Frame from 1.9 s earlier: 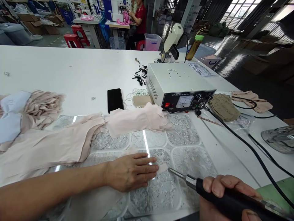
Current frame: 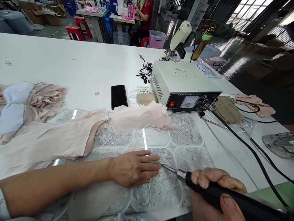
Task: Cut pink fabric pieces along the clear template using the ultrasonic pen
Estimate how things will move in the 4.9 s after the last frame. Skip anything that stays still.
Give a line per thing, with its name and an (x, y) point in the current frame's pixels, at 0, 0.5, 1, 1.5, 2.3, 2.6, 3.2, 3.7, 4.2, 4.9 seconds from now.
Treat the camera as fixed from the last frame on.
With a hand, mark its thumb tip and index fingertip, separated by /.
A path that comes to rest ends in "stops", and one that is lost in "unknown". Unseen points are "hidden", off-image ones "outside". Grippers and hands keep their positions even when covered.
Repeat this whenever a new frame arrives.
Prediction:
black ultrasonic cutting pen: (234, 202) (239, 212) (245, 212) (260, 209) (264, 201) (262, 197) (261, 197) (268, 208) (261, 209) (257, 211)
single sheer pink fabric piece: (114, 187) (114, 187) (114, 188) (125, 175) (128, 163) (127, 162) (129, 162) (129, 164) stops
left hand: (151, 182)/(159, 174) (151, 182)/(159, 174) (151, 182)/(160, 175) (156, 169)/(163, 164) (153, 168)/(161, 166) (153, 169)/(159, 164) (153, 168)/(155, 165) (152, 171)/(155, 167) (153, 169)/(154, 168) (151, 171)/(153, 168)
right hand: (223, 191)/(222, 187) (236, 208)/(229, 200) (235, 207)/(233, 199) (237, 190)/(238, 182) (245, 180)/(241, 172) (243, 178)/(239, 170) (236, 176)/(236, 167) (243, 187)/(242, 175) (236, 190)/(231, 177) (232, 192)/(227, 181)

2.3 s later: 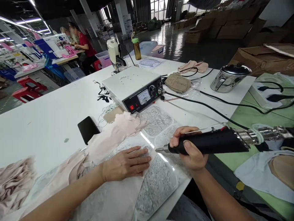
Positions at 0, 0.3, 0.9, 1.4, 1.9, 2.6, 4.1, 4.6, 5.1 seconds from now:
black ultrasonic cutting pen: (215, 141) (213, 139) (206, 141) (206, 147) (198, 153) (194, 157) (180, 170) (180, 172) (203, 161)
single sheer pink fabric piece: (124, 185) (124, 185) (127, 183) (129, 186) (129, 186) (129, 186) (129, 186) (129, 186) (123, 209)
left hand: (143, 174)/(149, 167) (143, 176)/(148, 167) (144, 174)/(147, 170) (144, 177)/(146, 171) (144, 175)/(146, 173) (144, 178)/(145, 174) (145, 180)/(145, 176) (144, 180)/(145, 176) (138, 184)/(137, 172)
right hand: (185, 140)/(183, 135) (184, 138)/(182, 133) (182, 140)/(180, 133) (188, 145)/(184, 136) (180, 152)/(176, 144) (178, 155)/(174, 150) (167, 168)/(164, 164) (167, 171)/(164, 167) (174, 155)/(173, 149)

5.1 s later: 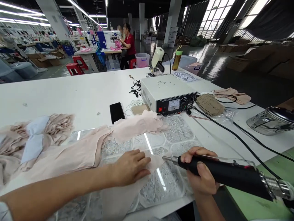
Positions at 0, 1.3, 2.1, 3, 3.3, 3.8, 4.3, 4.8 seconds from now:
black ultrasonic cutting pen: (230, 175) (263, 208) (252, 198) (238, 184) (233, 182) (235, 180) (237, 177) (230, 173)
single sheer pink fabric piece: (129, 184) (144, 171) (143, 170) (145, 172) stops
left hand: (151, 170)/(150, 162) (154, 183)/(164, 175) (154, 183)/(162, 175) (155, 170)/(158, 171) (156, 169)/(161, 169) (155, 169)/(160, 169) (153, 170)/(158, 170) (153, 170)/(159, 170)
right hand: (199, 160)/(199, 155) (228, 186)/(222, 175) (223, 181)/(219, 172) (214, 171)/(208, 164) (213, 170)/(208, 162) (215, 169)/(208, 162) (218, 166)/(217, 160) (211, 163)/(212, 157)

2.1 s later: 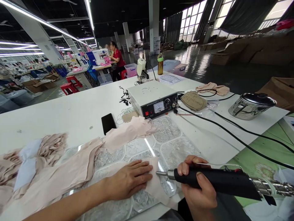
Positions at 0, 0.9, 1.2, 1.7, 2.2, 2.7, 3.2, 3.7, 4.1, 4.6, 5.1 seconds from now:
black ultrasonic cutting pen: (221, 181) (209, 171) (205, 170) (206, 167) (208, 164) (202, 162) (201, 162) (199, 159) (213, 166) (218, 171) (219, 173)
left hand: (145, 186)/(153, 177) (146, 174)/(149, 175) (147, 172)/(152, 172) (146, 173)/(151, 172) (145, 174)/(149, 173) (145, 174)/(150, 173) (146, 175)/(150, 173) (145, 174)/(150, 173) (145, 171)/(152, 170) (147, 171)/(159, 165) (151, 174)/(159, 167)
right hand: (198, 171)/(194, 163) (190, 163)/(186, 157) (190, 162)/(186, 156) (190, 161)/(186, 155) (194, 158)/(193, 152) (189, 156)/(188, 151) (186, 156)/(187, 153) (182, 153)/(182, 152) (194, 158)/(192, 155) (196, 163)/(192, 160) (197, 165)/(193, 162)

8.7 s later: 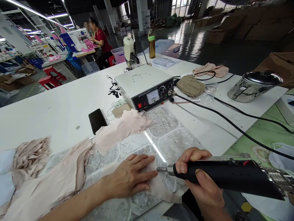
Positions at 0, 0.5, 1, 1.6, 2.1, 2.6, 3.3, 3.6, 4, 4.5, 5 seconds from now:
black ultrasonic cutting pen: (230, 176) (239, 180) (232, 185) (232, 189) (232, 188) (233, 188) (233, 191) (232, 192) stops
single sheer pink fabric piece: (136, 177) (134, 175) (129, 171) stops
left hand: (151, 190)/(157, 173) (148, 187)/(156, 172) (146, 190)/(151, 170) (149, 198)/(155, 175) (148, 201)/(155, 176) (149, 202)/(155, 177) (149, 202)/(155, 179) (149, 203)/(156, 180) (148, 206)/(156, 182) stops
right hand: (198, 168)/(194, 163) (209, 172)/(203, 166) (204, 177)/(199, 170) (204, 179)/(198, 172) (204, 180)/(198, 173) (205, 180)/(198, 172) (205, 183)/(198, 174) (205, 184)/(197, 175) (203, 183)/(195, 174) (205, 185)/(197, 175) (202, 181)/(197, 174)

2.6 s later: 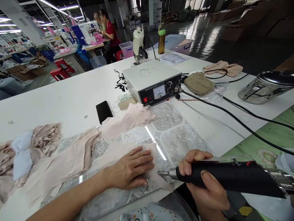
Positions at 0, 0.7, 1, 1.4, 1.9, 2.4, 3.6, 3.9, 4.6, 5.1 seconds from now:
left hand: (148, 186)/(155, 166) (148, 186)/(155, 167) (148, 187)/(156, 168) (147, 189)/(156, 170) (148, 189)/(156, 170) (148, 189)/(156, 171) (145, 184)/(155, 166) (145, 185)/(154, 165) (151, 196)/(156, 177) (151, 197)/(158, 173)

